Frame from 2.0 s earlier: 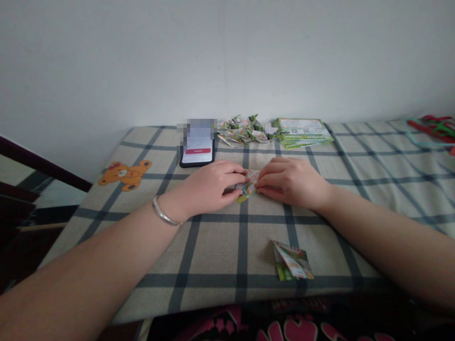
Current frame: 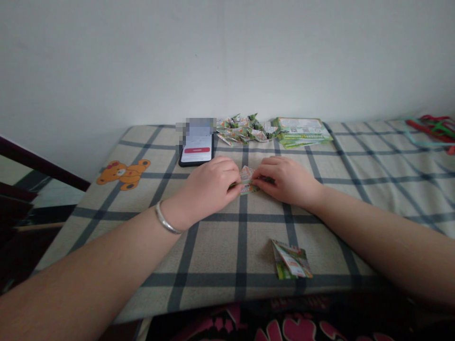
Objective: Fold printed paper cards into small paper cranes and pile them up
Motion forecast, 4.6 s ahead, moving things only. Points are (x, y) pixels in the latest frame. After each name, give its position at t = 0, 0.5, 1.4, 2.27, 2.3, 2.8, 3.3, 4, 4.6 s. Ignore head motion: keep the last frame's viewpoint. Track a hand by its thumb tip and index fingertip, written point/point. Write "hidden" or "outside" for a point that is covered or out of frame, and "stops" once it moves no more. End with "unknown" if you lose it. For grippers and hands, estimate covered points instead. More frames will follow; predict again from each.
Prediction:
left hand: (243, 185)/(238, 187) (242, 181)/(234, 186) (240, 183)/(236, 183) (241, 188)/(249, 185) (241, 188)/(249, 185) (241, 188)/(249, 184) (244, 188)/(247, 186) (236, 188)/(244, 188) (228, 184)/(237, 191)
right hand: (255, 181)/(254, 182) (256, 179)/(255, 181) (253, 178)/(255, 180) (255, 177)/(256, 176) (255, 177)/(256, 176) (262, 180)/(254, 187) (262, 184)/(258, 188) (269, 182)/(265, 187) (278, 179)/(276, 186)

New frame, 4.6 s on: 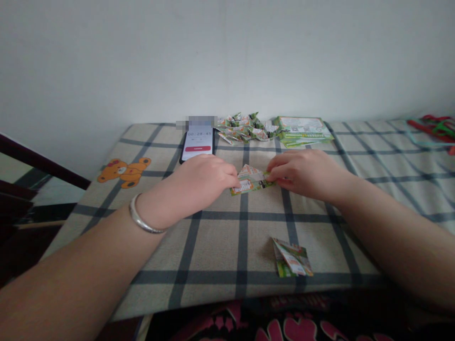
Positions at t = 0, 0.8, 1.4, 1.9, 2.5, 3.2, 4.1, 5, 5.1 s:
left hand: (229, 182)/(238, 189) (226, 181)/(231, 192) (236, 181)/(237, 181) (238, 181)/(243, 175) (239, 177)/(250, 157) (241, 172)/(246, 172) (235, 182)/(232, 182) (235, 181)/(237, 180) (236, 181)/(239, 182)
right hand: (279, 178)/(277, 184) (285, 176)/(278, 183) (275, 168)/(275, 172) (264, 174)/(266, 173) (265, 173)/(268, 176) (266, 172)/(268, 176) (262, 187)/(259, 185) (264, 180)/(256, 175) (263, 180)/(255, 177)

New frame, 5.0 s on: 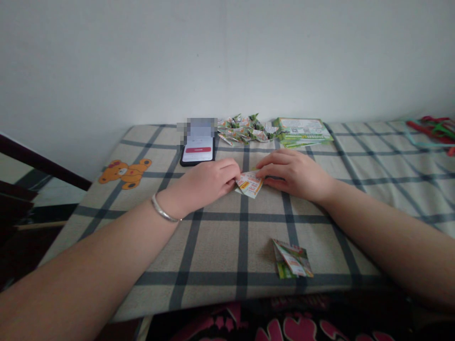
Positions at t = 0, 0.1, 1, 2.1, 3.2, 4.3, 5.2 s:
left hand: (235, 182)/(238, 181) (237, 182)/(239, 184) (234, 181)/(246, 183) (245, 184)/(239, 186) (240, 182)/(244, 184) (240, 185)/(249, 186) (233, 182)/(246, 189)
right hand: (264, 181)/(256, 177) (264, 182)/(255, 178) (263, 184)/(262, 185) (257, 180)/(262, 185) (258, 179)/(259, 178) (263, 178)/(260, 178) (265, 183)/(252, 187)

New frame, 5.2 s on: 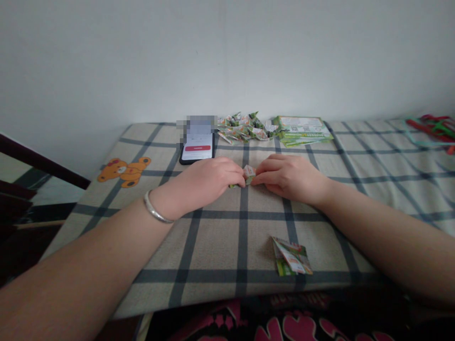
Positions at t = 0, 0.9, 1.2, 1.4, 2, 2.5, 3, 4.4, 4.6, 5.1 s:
left hand: (233, 180)/(246, 187) (222, 179)/(232, 193) (223, 180)/(234, 188) (228, 183)/(243, 188) (232, 183)/(244, 187) (232, 182)/(245, 188) (231, 183)/(244, 188) (233, 184)/(239, 185) (238, 182)/(248, 172) (245, 187)/(253, 167)
right hand: (265, 181)/(251, 185) (264, 183)/(252, 186) (265, 184)/(252, 186) (263, 184)/(249, 185) (270, 180)/(257, 186) (279, 177)/(264, 184) (287, 173)/(272, 182) (270, 178)/(268, 174) (269, 180)/(267, 176) (263, 181)/(261, 176)

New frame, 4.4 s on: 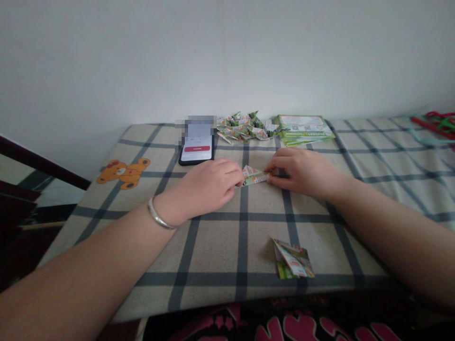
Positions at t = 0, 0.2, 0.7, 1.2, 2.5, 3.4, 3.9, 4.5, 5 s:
left hand: (233, 185)/(239, 186) (238, 183)/(247, 172) (245, 188)/(252, 167) (243, 182)/(251, 174) (245, 176)/(243, 182) (247, 180)/(245, 186) (246, 183)/(243, 186) stops
right hand: (270, 178)/(268, 174) (269, 181)/(267, 177) (263, 182)/(261, 177) (263, 178)/(261, 178) (264, 173)/(263, 170) (258, 176)/(258, 175) (259, 178)/(259, 179) (261, 175)/(262, 177) (258, 181)/(260, 182)

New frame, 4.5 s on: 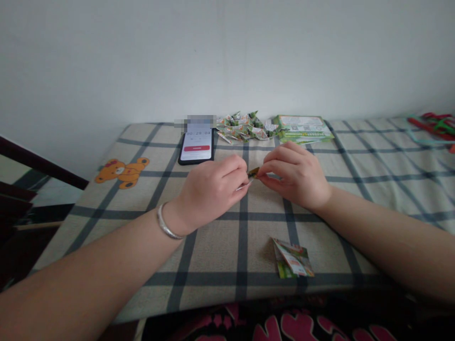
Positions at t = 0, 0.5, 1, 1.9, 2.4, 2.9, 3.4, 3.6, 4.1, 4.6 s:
partly folded printed paper crane: (251, 175) (251, 177) (251, 176) (247, 176) (245, 166) (249, 166) (245, 169) (244, 169) (246, 170) (249, 172)
left hand: (247, 181)/(242, 184) (248, 183)/(243, 188) (247, 181)/(242, 184) (242, 178)/(243, 171) (236, 175)/(240, 155) (236, 177)/(251, 153) (243, 180)/(251, 166) (242, 180)/(248, 174) (238, 179)/(252, 172) (240, 175)/(247, 170)
right hand: (261, 175)/(262, 177) (258, 181)/(260, 182) (261, 174)/(265, 177) (261, 175)/(260, 176) (265, 165)/(264, 168) (264, 165)/(271, 159) (258, 177)/(251, 173) (256, 181)/(246, 175) (252, 189)/(249, 171) (262, 177)/(258, 175)

